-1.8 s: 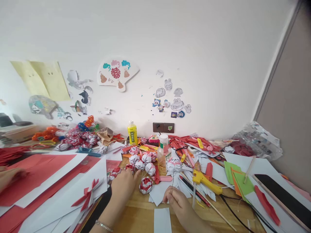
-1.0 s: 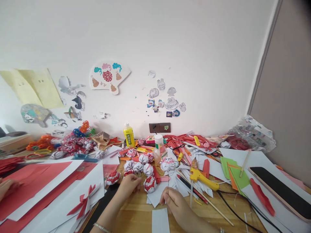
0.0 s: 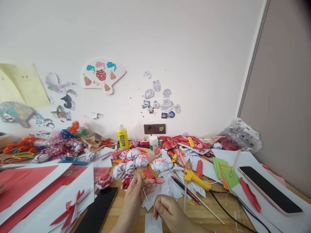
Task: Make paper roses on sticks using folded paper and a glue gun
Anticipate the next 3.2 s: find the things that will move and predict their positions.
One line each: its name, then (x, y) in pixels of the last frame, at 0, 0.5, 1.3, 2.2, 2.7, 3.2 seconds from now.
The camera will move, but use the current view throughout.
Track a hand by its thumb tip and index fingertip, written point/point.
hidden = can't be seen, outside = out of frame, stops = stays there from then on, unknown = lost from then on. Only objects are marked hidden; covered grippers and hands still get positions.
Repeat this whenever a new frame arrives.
white and pink paper rose on a stick: (161, 165) (146, 173) (147, 176) (145, 180) stops
bunch of paper roses on sticks: (130, 166) (129, 166) (131, 163) (127, 158) (130, 162) (119, 163)
left hand: (144, 176)/(144, 180) (143, 175)/(144, 172) (146, 178)/(146, 172) (141, 171)/(139, 175) (142, 174)/(144, 177) (136, 171)/(138, 173)
right hand: (156, 201)/(156, 219) (153, 210)/(160, 227) (153, 207)/(160, 222) (158, 197)/(157, 202) (161, 198)/(159, 204) (162, 192)/(161, 201)

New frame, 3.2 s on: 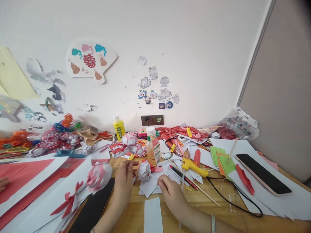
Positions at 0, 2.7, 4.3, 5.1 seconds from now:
white and pink paper rose on a stick: (144, 171) (164, 168) (167, 166) (160, 159)
bunch of paper roses on sticks: (116, 155) hidden (115, 155) (123, 159)
right hand: (160, 181)/(159, 189) (158, 184)/(154, 187) (165, 170)/(163, 171) (159, 178)/(158, 178)

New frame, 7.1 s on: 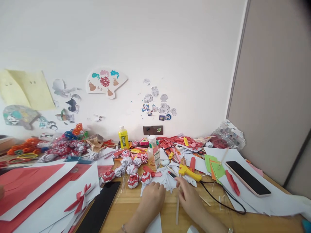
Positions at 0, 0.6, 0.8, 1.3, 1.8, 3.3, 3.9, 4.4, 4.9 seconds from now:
red and white paper rose head: (144, 158) (144, 158) (144, 158) (144, 158) (144, 158) (143, 157) (138, 149) (158, 175) (158, 176)
left hand: (164, 195)/(161, 193) (161, 194)/(159, 190) (157, 187)/(156, 183) (151, 176)/(149, 168) (154, 182)/(157, 169) (147, 153)/(146, 149) (145, 151)/(134, 142) (164, 176)/(157, 167) (163, 176)/(157, 169)
right hand: (181, 191)/(173, 180) (176, 196)/(173, 201) (176, 195)/(173, 200) (176, 199)/(173, 203) (177, 195)/(172, 195) (175, 197)/(171, 198) (175, 194)/(171, 195) (181, 184)/(179, 183) outside

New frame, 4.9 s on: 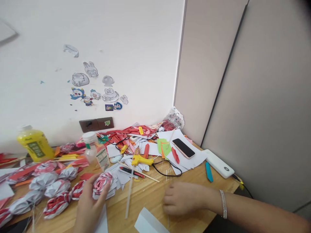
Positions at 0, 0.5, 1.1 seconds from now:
right hand: (168, 206)/(172, 208) (165, 209)/(168, 202) (155, 197)/(156, 200)

